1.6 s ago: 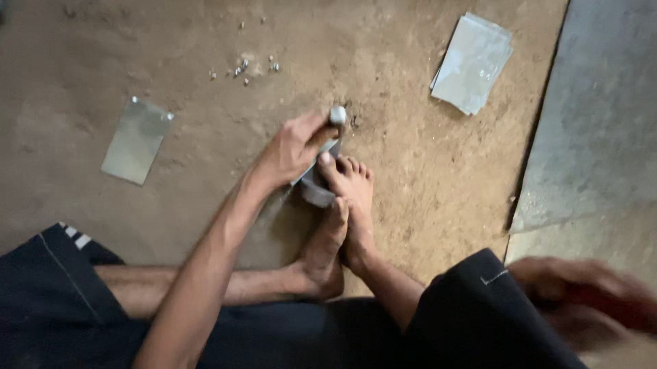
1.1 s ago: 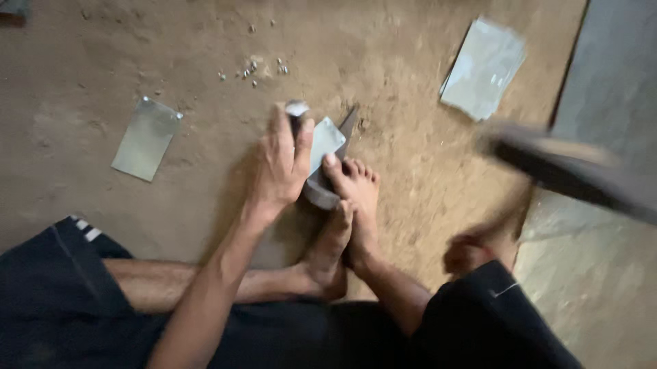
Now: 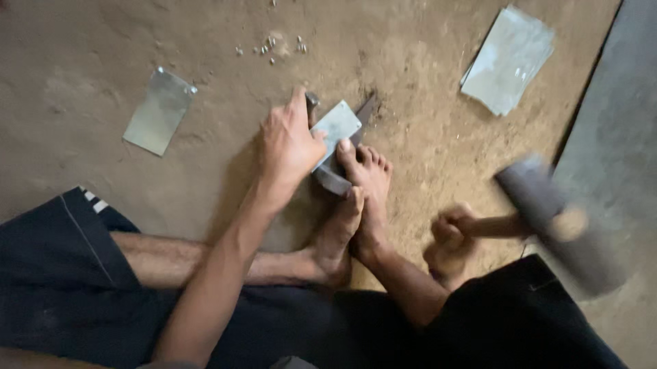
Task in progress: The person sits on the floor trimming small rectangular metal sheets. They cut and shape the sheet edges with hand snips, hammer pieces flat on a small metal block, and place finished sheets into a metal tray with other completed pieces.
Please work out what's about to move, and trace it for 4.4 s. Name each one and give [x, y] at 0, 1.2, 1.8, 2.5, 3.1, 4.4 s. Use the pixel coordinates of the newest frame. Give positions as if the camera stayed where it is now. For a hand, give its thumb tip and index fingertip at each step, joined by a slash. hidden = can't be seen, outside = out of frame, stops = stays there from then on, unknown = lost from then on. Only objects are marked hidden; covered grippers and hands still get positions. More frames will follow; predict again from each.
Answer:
hammer with red-ended wooden handle: [524, 225] [423, 151] [422, 154] [410, 164] [406, 160] [406, 160]
steel punch: [310, 105] [109, 96] [155, 119] [137, 102] [393, 7] [171, 83]
small narrow metal sheet: [335, 128] [143, 106] [153, 99] [170, 83] outside [465, 3]
small narrow metal sheet: [160, 112] hidden [170, 104] [171, 87] [419, 6] hidden
left hand: [322, 133]/[303, 97] [151, 112]/[124, 106] [183, 123]/[144, 103] [206, 115]/[150, 98] [419, 41]/outside [191, 70]/[156, 75]
right hand: [341, 161]/[340, 144] [422, 187]/[418, 199] [421, 193]/[418, 203] [416, 196]/[421, 191] [525, 98]/[526, 97] outside

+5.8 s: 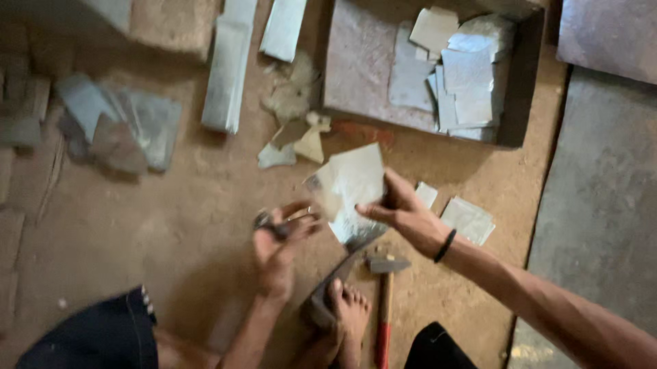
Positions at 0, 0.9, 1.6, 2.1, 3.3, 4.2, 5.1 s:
hammer with red-ended wooden handle: [386, 302] [386, 302] [386, 302] [386, 302] [386, 302] [386, 302] outside
steel punch: [269, 223] [227, 248] [310, 248] [276, 257] [267, 269] [278, 275] [354, 271]
bunch of rectangular metal sheets: [351, 187] [188, 258] stops
shiny rectangular metal sheet: hidden [326, 267] [352, 252] [324, 256] [308, 263] [326, 273] [319, 278]
left hand: [300, 227]/[284, 227] [257, 247]/[225, 227] [320, 239]/[314, 239] [309, 251]/[287, 253] [297, 261]/[274, 264] [306, 269]/[286, 268] [348, 276]/[357, 265]
right hand: [362, 208]/[360, 168] [369, 251]/[364, 240] [365, 246]/[372, 231] [341, 256]/[342, 248] [350, 278]/[352, 272] [352, 279]/[356, 274] [331, 305]/[336, 288]

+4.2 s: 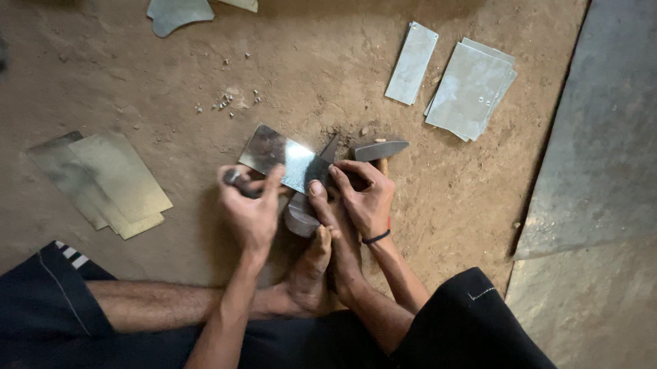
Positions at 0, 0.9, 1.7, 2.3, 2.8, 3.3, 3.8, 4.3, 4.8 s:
hammer with red-ended wooden handle: [382, 164] [598, 299] [409, 212] [632, 368] [413, 221] stops
steel punch: [240, 182] [335, 159] [341, 166] [285, 133] [238, 180] [256, 153] [284, 143] [229, 132] [260, 144]
shiny rectangular metal sheet: [284, 161] [267, 166] [267, 166] [267, 166] [267, 166] [287, 163] [313, 155] [265, 168] [304, 171]
left hand: [275, 169]/[248, 172] [329, 167]/[337, 150] [330, 170]/[340, 153] [303, 140]/[306, 136] [268, 169]/[255, 176] [297, 147]/[279, 141] [309, 139]/[294, 140] [259, 132]/[245, 139] [279, 148]/[271, 151]
right hand: [337, 171]/[341, 164] [318, 206]/[321, 186] [323, 198]/[326, 186] [320, 198]/[320, 181] [318, 192]/[318, 177] [301, 93]/[286, 82] [288, 82]/[275, 67] [351, 170]/[354, 162] [338, 168]/[340, 156]

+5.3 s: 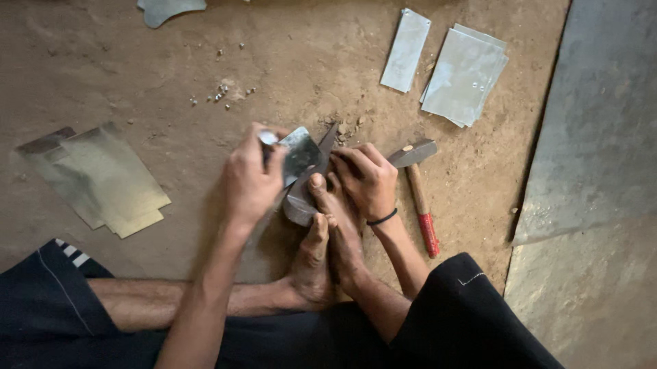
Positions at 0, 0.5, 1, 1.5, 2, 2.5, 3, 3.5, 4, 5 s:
hammer with red-ended wooden handle: [419, 193] [419, 193] [419, 193] [419, 193] [419, 193] [392, 223] [427, 226] [436, 222] [560, 291] [569, 291]
steel punch: [267, 145] [290, 158] [262, 140] [247, 129] [319, 133] [327, 135] [336, 158] [338, 157] [278, 138] [278, 120]
shiny rectangular metal sheet: [295, 156] [292, 143] [292, 160] [295, 156] [268, 160] [268, 160] [268, 160] [268, 160] [297, 156] [296, 151]
left hand: [285, 145]/[276, 132] [300, 151]/[285, 137] [280, 138]/[278, 135] [285, 134]/[263, 122] [320, 145]/[326, 126] [322, 151]/[323, 133] [328, 166]/[336, 145] [329, 168]/[336, 146] [292, 143]/[267, 129] [293, 149]/[266, 121]
right hand: [337, 159]/[340, 150] [334, 164]/[337, 154] [337, 161]/[336, 152] [335, 162]/[338, 158] [334, 161]/[338, 156] [312, 214]/[316, 172] [310, 201]/[315, 170] [315, 196]/[319, 170] [312, 199]/[311, 166] [311, 193]/[309, 169]

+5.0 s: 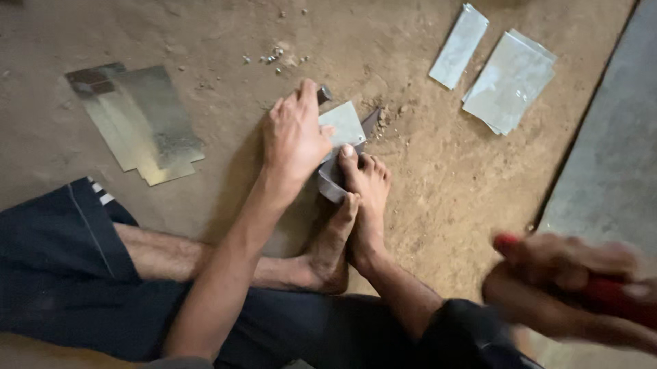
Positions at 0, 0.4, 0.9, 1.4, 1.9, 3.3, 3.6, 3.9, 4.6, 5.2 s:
hammer with red-ended wooden handle: [611, 295] [428, 202] [416, 179] stops
steel punch: [322, 96] [328, 100] [310, 105] [259, 84] [147, 111] [109, 89] [108, 84] [91, 82] [106, 86] [140, 90]
bunch of rectangular metal sheets: [139, 122] [139, 122] [139, 122] [139, 122] [143, 103] [141, 97] [131, 88] [128, 98] [134, 87] hidden
shiny rectangular metal sheet: [339, 128] [341, 126] [384, 105] [427, 24] [419, 9] stops
left hand: [330, 128]/[311, 95] [330, 130]/[315, 102] [358, 124]/[325, 122] [300, 84]/[291, 100] [194, 124]/[108, 104] [165, 106]/[85, 90] [182, 103]/[75, 84] [159, 99]/[69, 81] [188, 108]/[96, 84] [209, 95]/[181, 75]
right hand: [341, 174]/[344, 150] [348, 155]/[348, 167] [404, 155]/[419, 129] [426, 95]/[426, 81] [418, 144]/[426, 132] [385, 145]/[394, 126] [387, 147]/[397, 128] [388, 148]/[397, 130] [375, 151]/[382, 133] [328, 170]/[336, 133]

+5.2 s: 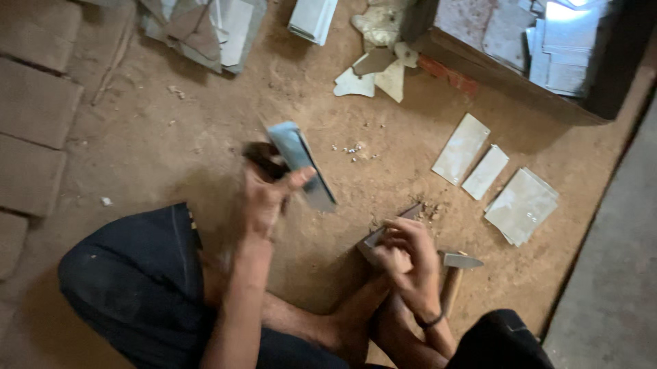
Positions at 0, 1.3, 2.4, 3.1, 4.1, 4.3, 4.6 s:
steel punch: [264, 161] [330, 194] [342, 203] [269, 181] [331, 201] [336, 205] [337, 206]
shiny rectangular metal sheet: [302, 166] [370, 213] [378, 213] [309, 164] [367, 197] [373, 201] [373, 202]
left hand: [311, 175]/[292, 156] [357, 206]/[353, 190] [363, 218]/[357, 201] [300, 176]/[280, 173] [357, 207]/[343, 203] [361, 210]/[349, 207] [361, 211]/[350, 208]
right hand: [378, 249]/[390, 221] [387, 242]/[396, 233] [376, 252]/[390, 238] [388, 173]/[379, 157] [404, 231]/[409, 225] stops

